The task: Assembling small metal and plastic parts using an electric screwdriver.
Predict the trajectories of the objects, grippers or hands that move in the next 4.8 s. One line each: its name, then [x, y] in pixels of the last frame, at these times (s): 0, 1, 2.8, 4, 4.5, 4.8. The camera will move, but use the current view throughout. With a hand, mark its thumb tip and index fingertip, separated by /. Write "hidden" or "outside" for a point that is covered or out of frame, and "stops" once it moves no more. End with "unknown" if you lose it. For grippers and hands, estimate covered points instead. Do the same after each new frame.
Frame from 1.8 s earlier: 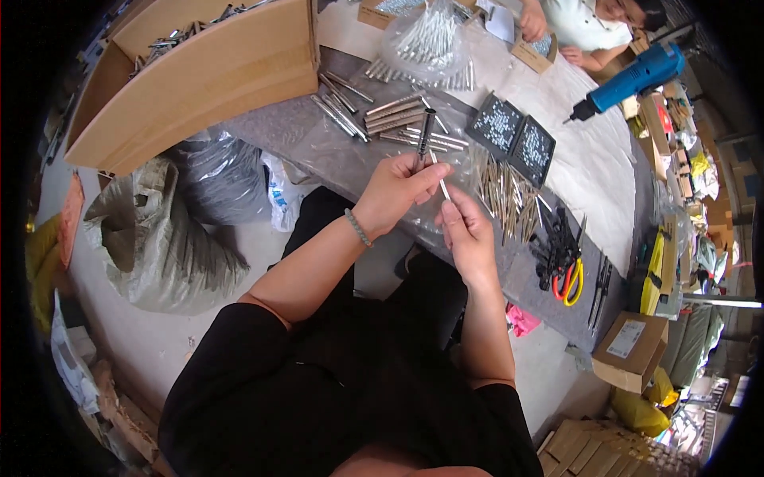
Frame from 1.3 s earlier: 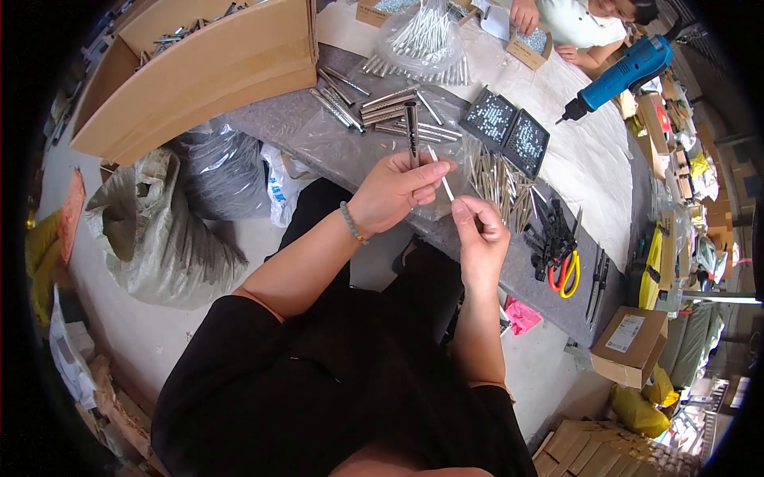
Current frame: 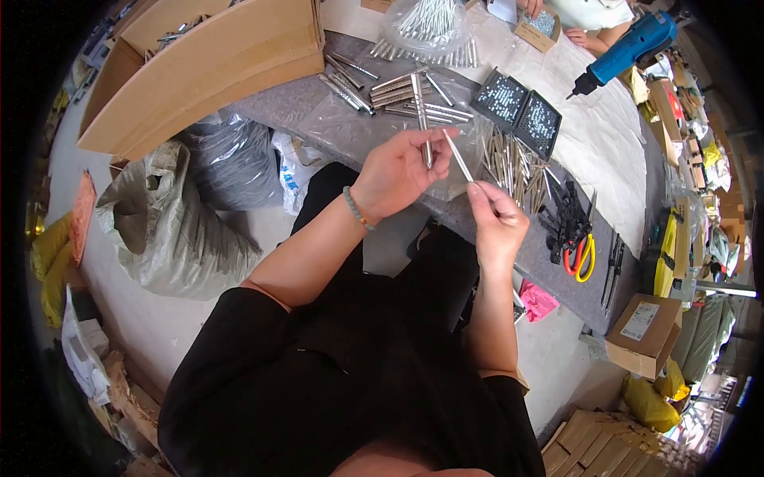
perforated steel tube: [423, 119] [413, 123] [441, 166] [442, 163] [434, 164] [434, 162]
thin two-pronged metal insert: [462, 165] [461, 177] [419, 135] [422, 143] stops
left hand: [426, 131]/[455, 136] [423, 131]/[445, 140] [408, 114]/[432, 119] [425, 142]/[436, 138] [427, 154]/[440, 153] [428, 154]/[441, 151]
right hand: [469, 189]/[471, 183] [472, 199]/[479, 195] [453, 199]/[463, 191] stops

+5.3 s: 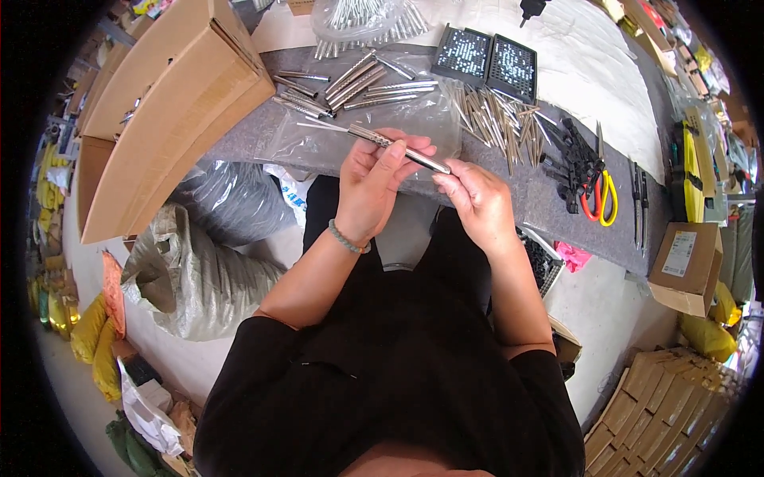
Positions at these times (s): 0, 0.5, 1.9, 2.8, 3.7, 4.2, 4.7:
perforated steel tube: [399, 149] [396, 148] [452, 161] [443, 162] stops
thin two-pronged metal insert: [377, 140] [377, 142] [432, 157] [427, 160] stops
blue electric screwdriver: [532, 7] [532, 7] [532, 7] [532, 7] outside outside outside
left hand: [395, 146]/[405, 135] [388, 143]/[398, 133] [458, 171]/[457, 160] stops
right hand: [435, 182]/[444, 166] [434, 174]/[440, 161] [496, 178]/[499, 172] [548, 72]/[585, 56] outside outside outside

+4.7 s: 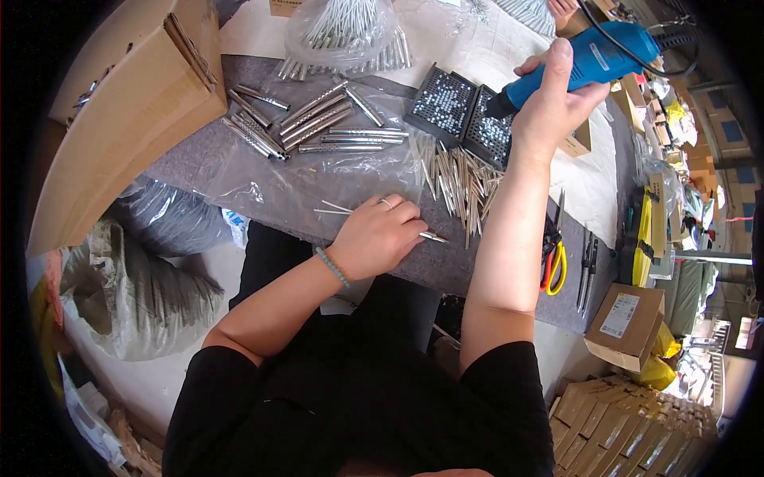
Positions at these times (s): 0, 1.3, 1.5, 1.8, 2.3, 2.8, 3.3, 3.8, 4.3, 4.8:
blue electric screwdriver: [573, 67] [516, 60] [517, 62] [527, 70] [543, 178] [531, 188] [531, 189] [532, 190] [530, 193] [530, 199]
right hand: [565, 48]/[564, 48] [489, 40]/[489, 56] [487, 44]/[489, 58] [501, 50]/[499, 62] [525, 158]/[513, 163] [508, 174]/[497, 180] [496, 176]/[496, 179] [500, 182]/[493, 178] [500, 185]/[489, 184] [505, 205]/[491, 190]

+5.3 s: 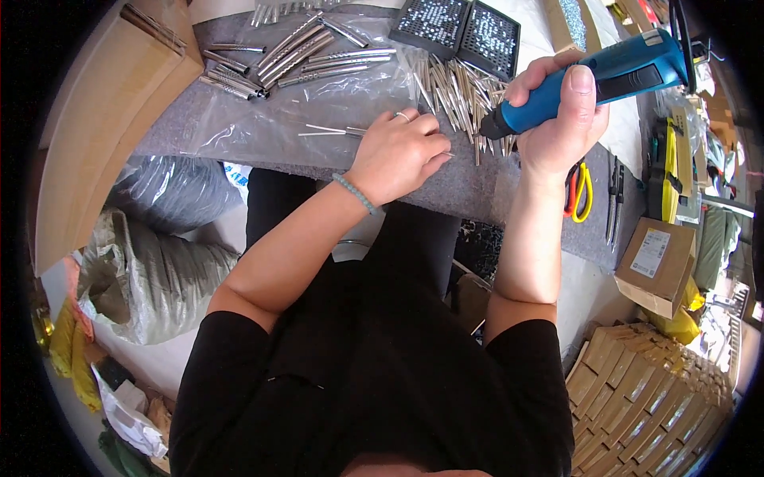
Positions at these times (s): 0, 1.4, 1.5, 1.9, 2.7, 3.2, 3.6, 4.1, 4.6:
blue electric screwdriver: [590, 83] [586, 21] [586, 19] [581, 22] [582, 7] [591, 15] [592, 21] [574, 46] [547, 64]
left hand: [440, 159]/[442, 151] [438, 167]/[442, 156] [438, 167]/[442, 156] [436, 167]/[441, 156] [448, 111]/[435, 95] [439, 113]/[431, 97] [446, 117]/[435, 106] [422, 154]/[424, 141] [424, 142]/[425, 131]

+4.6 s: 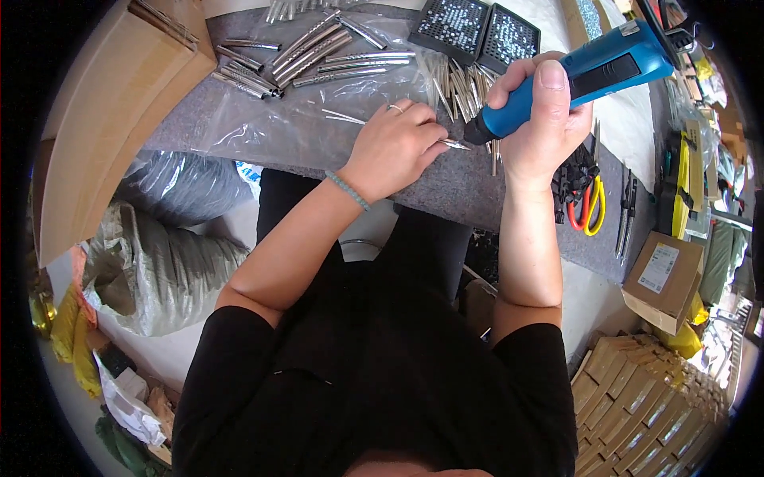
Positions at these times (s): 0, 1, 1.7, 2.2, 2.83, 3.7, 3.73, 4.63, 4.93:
perforated steel tube: [415, 135] [418, 132] [412, 135] [412, 135] [400, 126] [401, 188] [401, 186] [439, 174] [430, 156]
thin two-pronged metal insert: [398, 130] [403, 127] [397, 130] [397, 130] [373, 119] [373, 167] [373, 165] [416, 152] [404, 133]
long black plastic part: hidden hidden hidden hidden [335, 122] [283, 106] [282, 105] [334, 107] [321, 85]
left hand: [440, 150]/[441, 138] [443, 151]/[446, 138] [338, 93]/[335, 77] [365, 119]/[368, 106] [334, 119]/[362, 119] [279, 114]/[302, 83] [278, 114]/[300, 82] [337, 125]/[344, 94] [317, 98]/[329, 71]
right hand: [544, 64]/[527, 70] [537, 88]/[515, 65] unknown

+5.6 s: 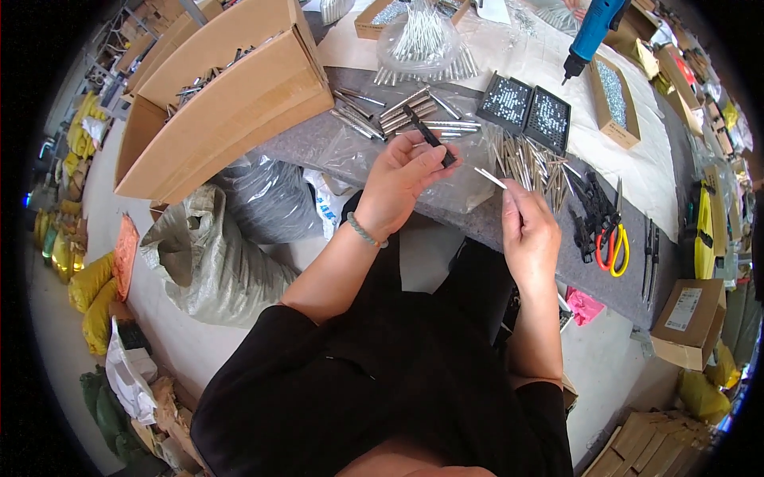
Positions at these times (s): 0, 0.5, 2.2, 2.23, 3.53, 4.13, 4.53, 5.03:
perforated steel tube: [514, 197] [507, 209] [513, 218] [513, 218] [491, 205] [478, 204] [472, 198] [471, 194]
thin two-pronged metal insert: [494, 180] [486, 185] [489, 190] [488, 190] [477, 191] [465, 184] [461, 181] [459, 176]
long black plastic part: [430, 136] [431, 139] [442, 156] [443, 156] [449, 168] [447, 161] [443, 159] [437, 156]
left hand: [432, 149]/[439, 136] [445, 159]/[445, 139] [439, 161]/[456, 151] [439, 162]/[456, 151] [469, 190]/[479, 179] [458, 175]/[478, 179] [453, 174]/[473, 179] [447, 168]/[468, 176]
right hand: [505, 199]/[505, 183] [497, 203]/[497, 189] [496, 203]/[497, 191] [495, 204]/[496, 192] [480, 208]/[485, 177] [473, 205]/[469, 197] [466, 203]/[460, 197] [466, 199]/[458, 190]

